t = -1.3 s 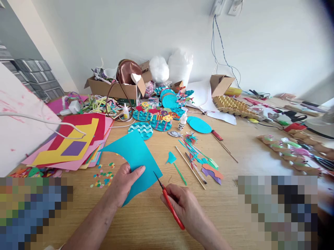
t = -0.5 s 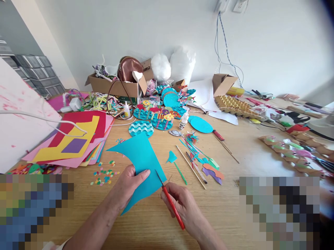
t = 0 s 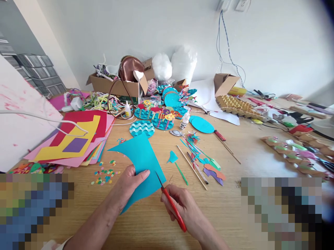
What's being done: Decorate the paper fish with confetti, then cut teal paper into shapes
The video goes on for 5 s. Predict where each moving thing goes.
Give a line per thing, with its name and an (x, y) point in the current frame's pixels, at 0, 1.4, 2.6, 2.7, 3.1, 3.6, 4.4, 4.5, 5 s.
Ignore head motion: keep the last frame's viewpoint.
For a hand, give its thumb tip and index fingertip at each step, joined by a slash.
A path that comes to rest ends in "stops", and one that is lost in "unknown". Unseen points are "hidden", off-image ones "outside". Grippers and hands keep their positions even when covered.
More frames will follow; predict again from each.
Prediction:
teal paper sheet: (144, 163) (145, 167) (145, 168) (145, 169) (147, 172) (146, 172) (148, 176) (148, 176) (148, 181)
left hand: (150, 170)/(149, 174) (154, 173)/(153, 176) (154, 176)/(154, 176) (155, 177)/(156, 177) (157, 179)/(159, 178) (153, 175)/(154, 175) (155, 175)/(153, 175) (155, 175)/(153, 176) (157, 179)/(158, 180)
right hand: (162, 194)/(167, 208) (161, 190)/(165, 204) (159, 192)/(166, 208) (158, 191)/(166, 207) (160, 187)/(166, 205) (158, 188)/(165, 202) (159, 183)/(163, 201) (159, 184)/(163, 201) (159, 184)/(161, 200)

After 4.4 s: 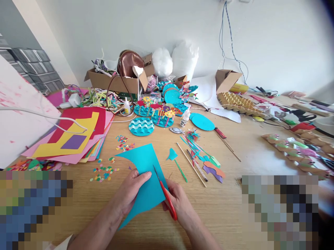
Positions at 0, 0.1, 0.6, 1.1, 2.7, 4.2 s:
teal paper sheet: (147, 174) (146, 174) (147, 178) (148, 181) hidden (154, 201)
left hand: (154, 172)/(152, 173) (154, 172)/(152, 173) (156, 177)/(157, 178) (158, 179)/(158, 180) unknown

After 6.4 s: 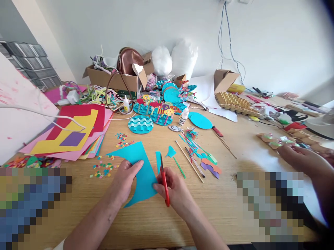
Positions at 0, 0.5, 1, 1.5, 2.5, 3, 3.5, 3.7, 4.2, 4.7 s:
teal paper sheet: (142, 171) (145, 156) (142, 150) (143, 150) (144, 151) (148, 158) (147, 159) (146, 158) (149, 161) (149, 162)
red-handled scissors: (164, 181) (168, 180) (164, 195) stops
left hand: (143, 160)/(135, 170) (148, 166)/(146, 168) (144, 158)/(142, 160) (147, 159)/(144, 161) (150, 161)/(149, 162) (153, 167)/(152, 168) (151, 164)/(151, 167) (149, 161)/(146, 169) (153, 167)/(151, 173) (153, 167)/(151, 173)
right hand: (154, 187)/(160, 183) (161, 176)/(164, 181) (155, 187)/(162, 201) (155, 185)/(161, 200) (157, 186)/(163, 199) (157, 184)/(161, 197) (157, 185)/(163, 197) (156, 186)/(162, 198) stops

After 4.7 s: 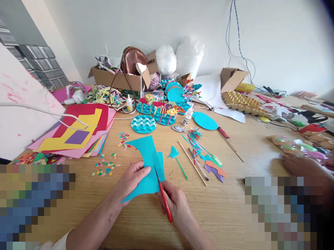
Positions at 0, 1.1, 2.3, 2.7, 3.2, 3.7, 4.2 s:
teal paper sheet: (150, 162) (150, 170) (153, 179) (154, 183) (154, 185) (156, 191) (158, 194)
left hand: (153, 167)/(151, 173) (150, 165)/(146, 173) (156, 171)/(154, 177) (157, 174)/(154, 181) (153, 167)/(148, 179) (156, 171)/(150, 183) (158, 176)/(151, 188)
right hand: (157, 187)/(161, 200) (157, 184)/(160, 199) (157, 182)/(160, 197) (158, 181)/(161, 196) (158, 183)/(155, 197) (159, 182)/(152, 195) (160, 182)/(157, 196)

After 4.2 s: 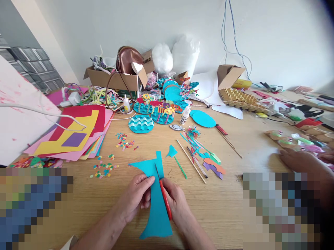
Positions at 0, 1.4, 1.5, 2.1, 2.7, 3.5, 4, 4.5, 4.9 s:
teal paper sheet: (157, 194) (153, 192) (153, 193) (143, 172) (145, 165) (137, 151) (139, 152) (141, 153) (143, 155)
red-handled scissors: (163, 191) (164, 189) (164, 189) (165, 181) (164, 175) (158, 196) stops
left hand: (156, 176)/(149, 189) (158, 180)/(153, 190) (157, 178)/(151, 189) (143, 161)/(136, 175) (147, 174)/(144, 178) (140, 160)/(140, 161) (143, 161)/(143, 161) (146, 162)/(145, 161) (145, 161)/(141, 168)
right hand: (158, 182)/(155, 196) (158, 180)/(161, 196) (158, 181)/(161, 196) (152, 187)/(158, 184) (152, 179)/(158, 177) (152, 190)/(157, 203) (153, 188)/(158, 202) (154, 189)/(162, 203) (154, 190)/(162, 204)

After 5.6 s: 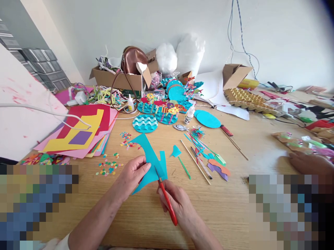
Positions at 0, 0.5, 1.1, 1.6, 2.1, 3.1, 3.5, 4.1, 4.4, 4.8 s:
teal paper sheet: (150, 154) (150, 155) (151, 156) (153, 159) (152, 160) (150, 160) (152, 162) stops
left hand: (153, 163)/(148, 171) (153, 163)/(148, 171) (152, 164)/(145, 174) (155, 166)/(146, 176) (153, 167)/(147, 176) (151, 167)/(143, 176) (155, 169)/(146, 178) (155, 169)/(153, 178) stops

